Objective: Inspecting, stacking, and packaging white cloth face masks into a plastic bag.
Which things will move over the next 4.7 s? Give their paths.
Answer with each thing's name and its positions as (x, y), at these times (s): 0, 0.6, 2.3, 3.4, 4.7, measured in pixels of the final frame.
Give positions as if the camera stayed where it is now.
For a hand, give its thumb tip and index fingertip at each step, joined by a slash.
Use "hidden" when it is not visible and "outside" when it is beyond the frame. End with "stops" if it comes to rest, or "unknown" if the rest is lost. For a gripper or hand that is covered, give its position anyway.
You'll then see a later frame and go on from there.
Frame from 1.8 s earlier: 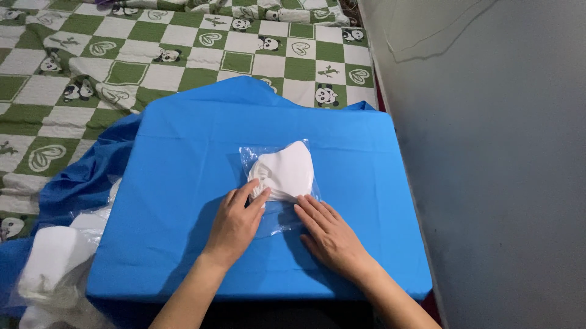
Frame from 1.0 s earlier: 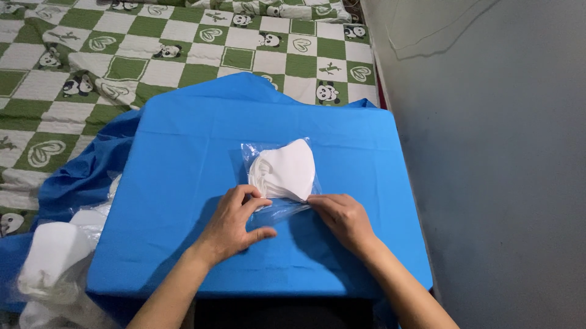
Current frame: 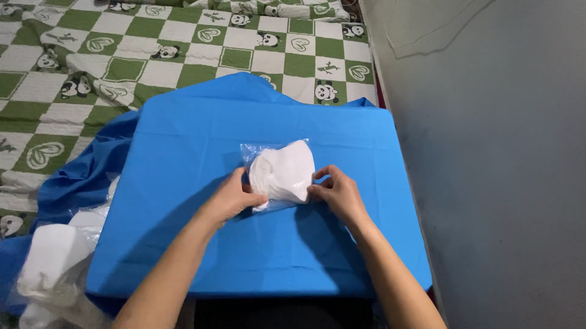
clear plastic bag of white masks: (280, 174) (336, 209) hidden hidden hidden
empty clear plastic bag: hidden hidden hidden (313, 181) (187, 152)
stack of white cloth masks: hidden hidden hidden (293, 214) (351, 168)
left hand: (270, 202)/(249, 172) (321, 251)/(321, 235) (29, 280)/(0, 251) (291, 180)/(291, 174) (218, 184)/(221, 160)
right hand: (308, 190)/(314, 179) (369, 225)/(365, 198) (366, 219)/(364, 200) (311, 234)/(318, 209) (374, 166)/(387, 150)

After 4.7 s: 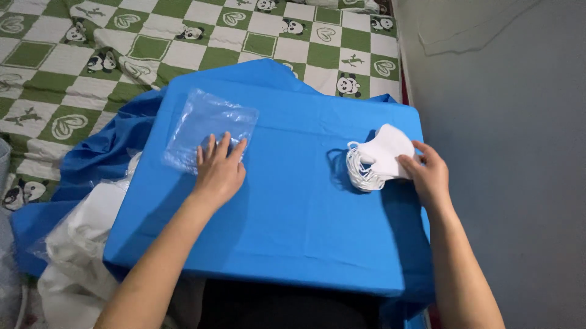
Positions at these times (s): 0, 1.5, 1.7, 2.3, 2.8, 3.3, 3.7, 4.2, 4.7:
white cloth face mask: hidden (399, 144) (401, 143) (328, 162) (316, 167) (321, 166) (323, 167) (320, 172) (319, 172)
left hand: (238, 165)/(243, 142) (295, 177)/(301, 168) (297, 172)/(302, 163) (282, 164)/(281, 151) (264, 150)/(270, 135) (279, 170)/(274, 148) (276, 168)/(275, 154) (281, 176)/(272, 165) (281, 168)/(279, 158)
right hand: (397, 159)/(412, 144) (409, 157)/(422, 150) (423, 147)/(425, 147) (353, 176)/(360, 156) (339, 185)/(347, 158) (344, 183)/(352, 156) (345, 182)/(351, 158) (339, 185)/(335, 176) (339, 186)/(335, 177)

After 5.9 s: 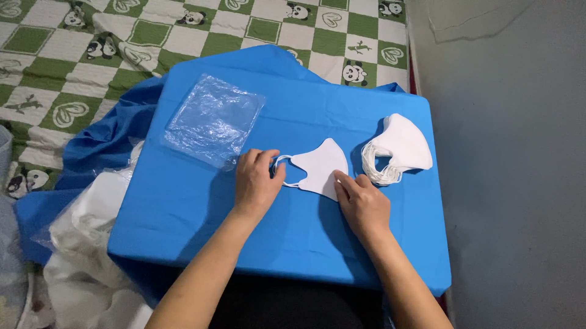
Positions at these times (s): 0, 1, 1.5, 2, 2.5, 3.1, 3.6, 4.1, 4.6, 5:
white cloth face mask: hidden (403, 139) (405, 139) (407, 139) (341, 158) (318, 166) (317, 168) stops
left hand: (280, 166)/(276, 155) (280, 165)/(280, 155) (280, 166)/(280, 155) (280, 160)/(281, 148) (302, 169)/(301, 146) (280, 160)/(282, 152) (282, 163)/(280, 156) (286, 160)/(278, 152) (287, 161)/(279, 151) (289, 161)/(284, 145)
right hand: (338, 184)/(338, 175) (408, 153)/(428, 143) (426, 149)/(433, 144) (439, 146)/(442, 146) (372, 172)/(375, 162) (345, 178)/(338, 162) (351, 178)/(344, 162) (409, 154)/(431, 145) (430, 147)/(437, 137) (436, 147)/(442, 146)

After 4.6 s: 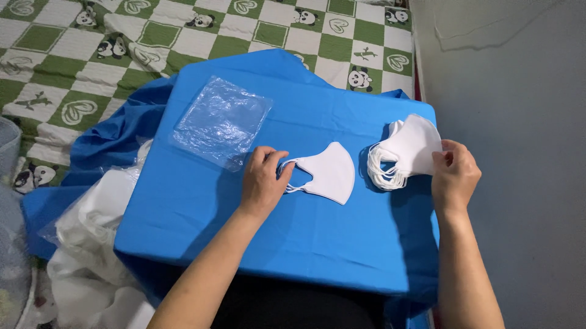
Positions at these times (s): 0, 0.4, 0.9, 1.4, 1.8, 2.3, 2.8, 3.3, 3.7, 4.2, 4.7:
white cloth face mask: (415, 145) (415, 146) (348, 159) (332, 169) (330, 171) (333, 176) (333, 176) (333, 176) hidden hidden hidden
white cloth face mask: hidden hidden hidden hidden hidden hidden (420, 146) (368, 157) (340, 168) (335, 170) (329, 176)
left hand: (294, 165)/(286, 154) (296, 164)/(291, 149) (305, 172)/(296, 137) (289, 166)/(291, 152) (288, 170)/(289, 156) (291, 167)/(289, 152) (291, 166)/(289, 152) (324, 189)/(300, 133) (295, 163)/(297, 143) (290, 169)/(293, 156) (296, 164)/(291, 151)
right hand: (437, 153)/(444, 144) (444, 153)/(450, 153) (372, 172)/(375, 160) (352, 180)/(350, 159) (350, 185)/(345, 170) (423, 162)/(452, 146) (439, 152)/(447, 152) (390, 176)/(394, 163) (360, 183)/(365, 159) (350, 187)/(345, 172) (415, 165)/(427, 150)

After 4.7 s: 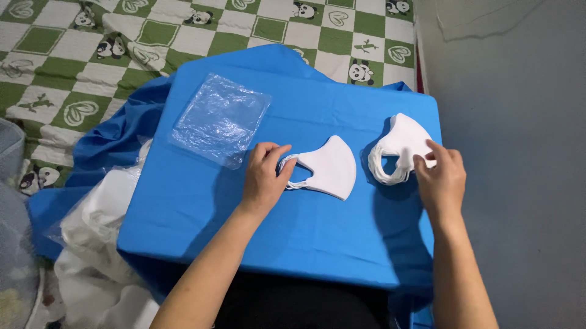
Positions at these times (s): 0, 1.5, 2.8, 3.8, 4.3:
white cloth face mask: hidden (358, 156) (331, 168) stops
left hand: (294, 160)/(289, 148) (320, 189)/(304, 137) (298, 159)/(289, 146) (289, 156)/(289, 149) (297, 161)/(294, 149)
right hand: (415, 159)/(427, 143) (392, 175)/(393, 161) (404, 160)/(408, 144) (442, 152)/(445, 141) (438, 150)/(440, 148)

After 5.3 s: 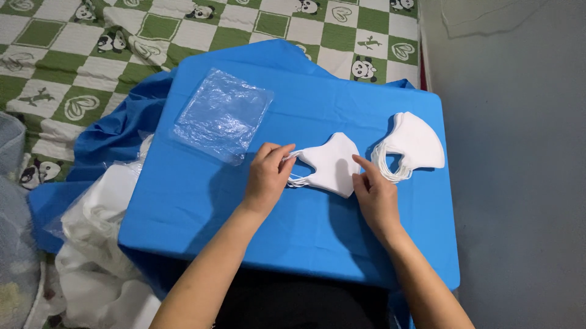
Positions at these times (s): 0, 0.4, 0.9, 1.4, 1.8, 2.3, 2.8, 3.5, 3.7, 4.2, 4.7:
white cloth face mask: hidden hidden hidden (414, 140) (417, 140) (412, 142) (350, 151) (332, 164) stops
right hand: (358, 177)/(356, 156) (352, 180)/(346, 165) (428, 155)/(444, 140) (426, 154)/(441, 138) (440, 150)/(446, 137) (442, 147)/(446, 145) (377, 166)/(388, 144) (352, 180)/(345, 163) (353, 180)/(345, 163) (418, 153)/(446, 138) (436, 144)/(440, 144)

